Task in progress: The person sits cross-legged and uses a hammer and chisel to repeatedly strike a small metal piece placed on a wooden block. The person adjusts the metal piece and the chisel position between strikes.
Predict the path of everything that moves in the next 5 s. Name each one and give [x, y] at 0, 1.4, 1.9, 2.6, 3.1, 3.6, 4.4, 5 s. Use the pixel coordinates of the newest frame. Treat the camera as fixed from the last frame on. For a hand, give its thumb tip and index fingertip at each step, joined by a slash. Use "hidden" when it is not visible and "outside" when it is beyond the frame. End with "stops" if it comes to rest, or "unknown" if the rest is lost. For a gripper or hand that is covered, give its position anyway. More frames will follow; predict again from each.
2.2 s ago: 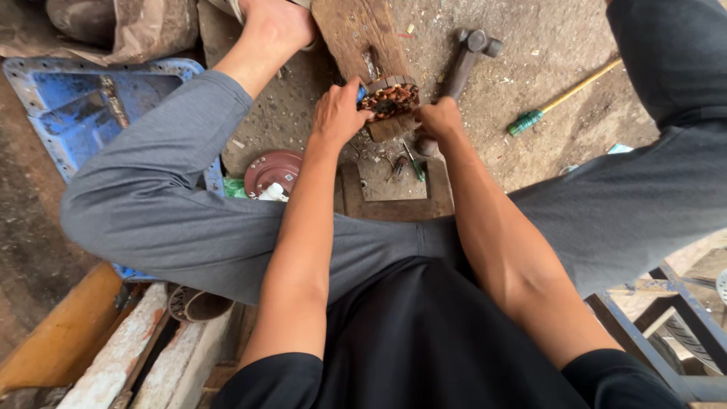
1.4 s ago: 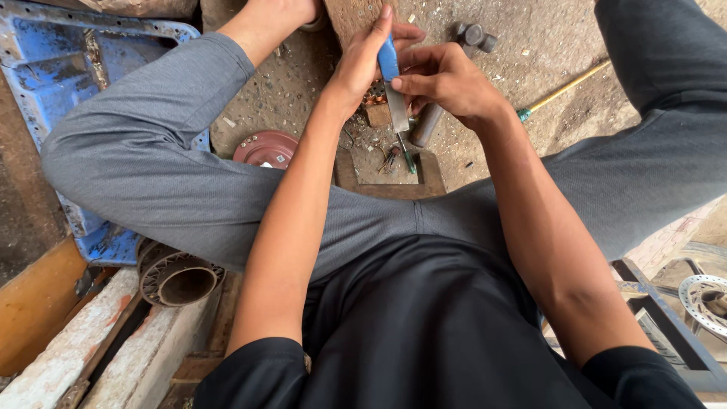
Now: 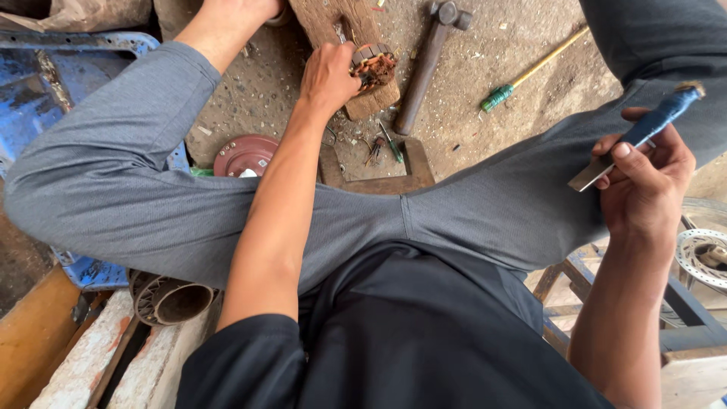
flat chisel with blue handle: [636, 136] [631, 141] [547, 96] [407, 48] [387, 95] [375, 87] [372, 70] [364, 88]
round metal stator with copper windings: [370, 69] [379, 90] [377, 77] [366, 74] [368, 76] [370, 73] [363, 77] [365, 84]
left hand: [350, 74]/[349, 58] [359, 97]/[364, 91] [365, 93]/[364, 56] [341, 77]/[354, 45] [337, 83]/[350, 66] [341, 75]/[354, 52] [344, 88]/[365, 60] [369, 97]/[364, 89]
right hand: [617, 151]/[628, 127] [620, 155]/[622, 136] [508, 105]/[528, 94] [411, 53]/[418, 39] [401, 109]/[400, 67] [399, 121]/[385, 85] [400, 52]/[401, 60] [378, 90]/[374, 70]

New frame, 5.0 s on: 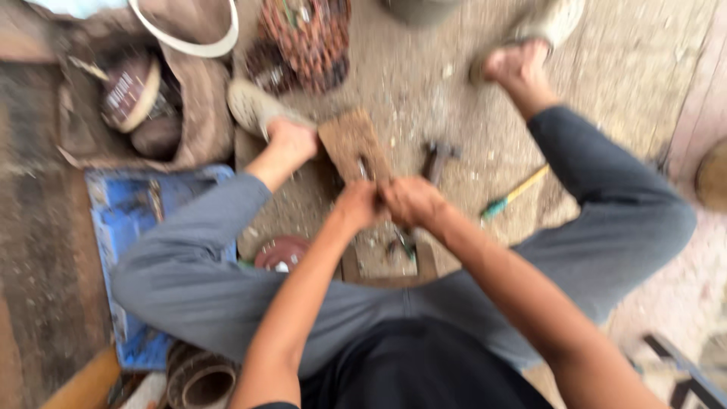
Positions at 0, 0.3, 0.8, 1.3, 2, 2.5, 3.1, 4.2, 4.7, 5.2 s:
ball-peen hammer with wooden handle: [434, 170] [434, 170] [427, 194] [461, 168] [453, 213] [439, 208] [434, 214] [430, 227] [512, 200] [462, 210]
flat chisel with blue handle: [381, 202] [378, 208] [374, 219] [374, 225] [382, 195] [384, 207] [384, 205] hidden [391, 202] [389, 202]
left hand: [386, 208]/[382, 202] [379, 200]/[378, 200] [369, 219]/[384, 199] [371, 222]/[380, 206] [378, 203]/[377, 190] [373, 210]/[381, 193] [376, 207]/[384, 191] [382, 204]/[388, 189] [385, 212]/[390, 196] [379, 212]/[383, 201]
right hand: [393, 203]/[389, 188] [389, 203]/[392, 191] [421, 188]/[436, 203] [455, 155]/[451, 173] [467, 245]/[479, 228] [457, 250]/[471, 234] [459, 250]/[472, 233] [450, 253]/[464, 243] [473, 258]/[491, 260] [458, 239]/[467, 240]

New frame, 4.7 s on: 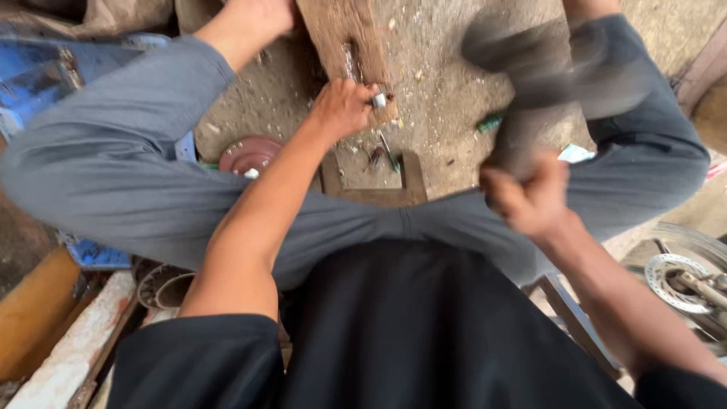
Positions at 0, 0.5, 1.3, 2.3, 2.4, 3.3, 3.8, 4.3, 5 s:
ball-peen hammer with wooden handle: [528, 119] [473, 129] [431, 137] [541, 169] [538, 169] [546, 170] [545, 169] [526, 115] [465, 117]
flat chisel with blue handle: [378, 101] [376, 101] [373, 112] [358, 90] [355, 92] [344, 75] [365, 81] [367, 74] [372, 114]
left hand: [370, 112]/[378, 93] [364, 113]/[369, 100] [363, 114]/[372, 97] [366, 104]/[372, 93] [369, 104]/[376, 92] [358, 89]/[351, 81] [368, 89]/[361, 89] [374, 84]/[375, 74] [364, 123]/[381, 96]
right hand: [470, 180]/[487, 184] [463, 164]/[470, 163] [443, 184]/[459, 166] [526, 197]/[517, 205] [525, 198]/[516, 203] [531, 187]/[523, 196] [528, 184]/[523, 193] [501, 187]/[511, 164] [467, 181]/[482, 166]

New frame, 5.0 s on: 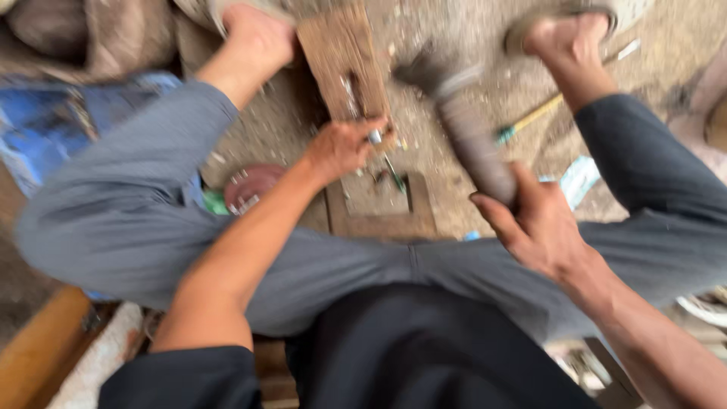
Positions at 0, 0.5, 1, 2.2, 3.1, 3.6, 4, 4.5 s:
ball-peen hammer with wooden handle: [468, 139] [416, 191] [462, 186] [457, 158] [630, 236] [630, 218] [627, 226] [622, 219]
flat chisel with blue handle: [374, 136] [377, 134] [369, 140] [373, 129] [349, 117] [340, 105] hidden hidden
left hand: [367, 145]/[382, 118] [366, 147]/[378, 115] [357, 145]/[376, 118] [362, 136]/[378, 111] [351, 111]/[333, 87] [336, 111]/[335, 89] [354, 112]/[348, 114] [387, 98]/[388, 86]
right hand: [474, 203]/[488, 186] [446, 232]/[459, 211] [473, 240]/[485, 223] [477, 213]/[490, 206] [620, 259]/[600, 268] [604, 237]/[587, 250] [608, 239]/[597, 244] [601, 231]/[593, 239]

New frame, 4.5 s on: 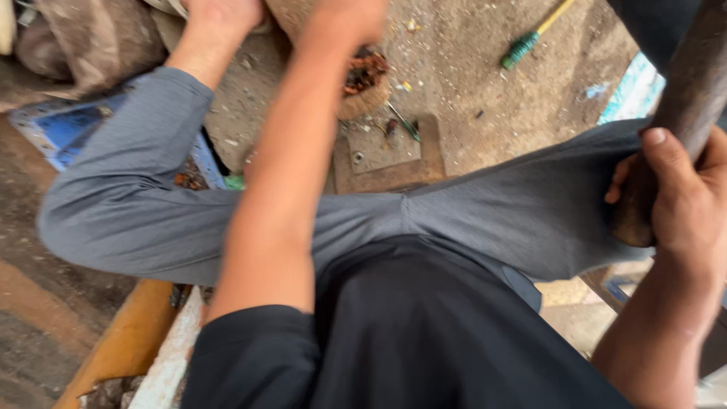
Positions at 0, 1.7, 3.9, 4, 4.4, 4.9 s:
ball-peen hammer with wooden handle: [687, 102] [403, 91] [449, 47] [482, 33] [447, 45] [447, 45]
flat chisel with blue handle: hidden [342, 34] hidden hidden [367, 69] hidden
round metal stator with copper windings: [361, 70] [361, 70] [361, 70] [361, 70] [351, 84] [364, 69]
left hand: [380, 36]/[379, 21] [351, 31]/[340, 28] [349, 50]/[336, 44] unknown
right hand: [656, 126]/[648, 139] [407, 111]/[429, 122] [479, 69]/[495, 50] [489, 46]/[505, 36] [368, 87]/[368, 49] [376, 27]/[381, 59]

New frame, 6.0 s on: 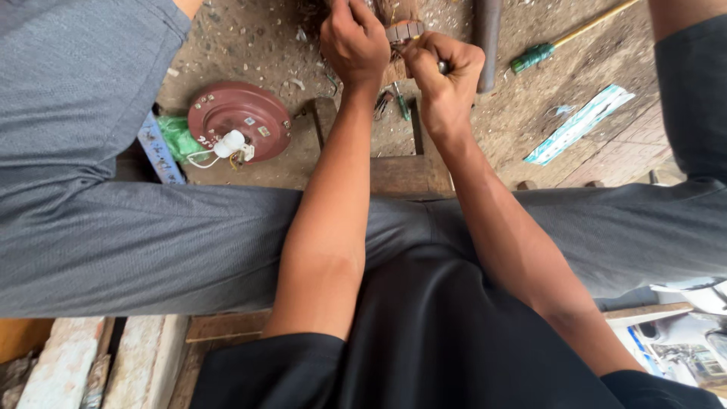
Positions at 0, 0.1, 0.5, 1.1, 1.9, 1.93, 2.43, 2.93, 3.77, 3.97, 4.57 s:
ball-peen hammer with wooden handle: [486, 28] [486, 28] [486, 28] [486, 28] hidden hidden hidden hidden [463, 26] [455, 5] [514, 48]
flat chisel with blue handle: [437, 66] [436, 70] [414, 78] [465, 44] [441, 41] [442, 41] [444, 21] [421, 6] [385, 30] [386, 52] outside
round metal stator with copper windings: [398, 36] [398, 36] [397, 35] [398, 32] [397, 36] [397, 35] [390, 19] [393, 23] [416, 42] stops
left hand: outside/[357, 2] outside/[355, 2] outside outside/[353, 4] [353, 6]/[356, 21] [353, 5]/[355, 20] outside outside [381, 40]/[387, 4] [382, 51]/[394, 4] [377, 13]/outside
right hand: [420, 41]/[430, 70] [417, 60]/[428, 84] [412, 103]/[421, 115] [494, 34]/[502, 67] [467, 37]/[479, 54] [466, 37]/[478, 54] [436, 24]/[438, 4] [415, 12]/outside [453, 3]/outside [444, 27]/[474, 19] [526, 103]/[509, 109]

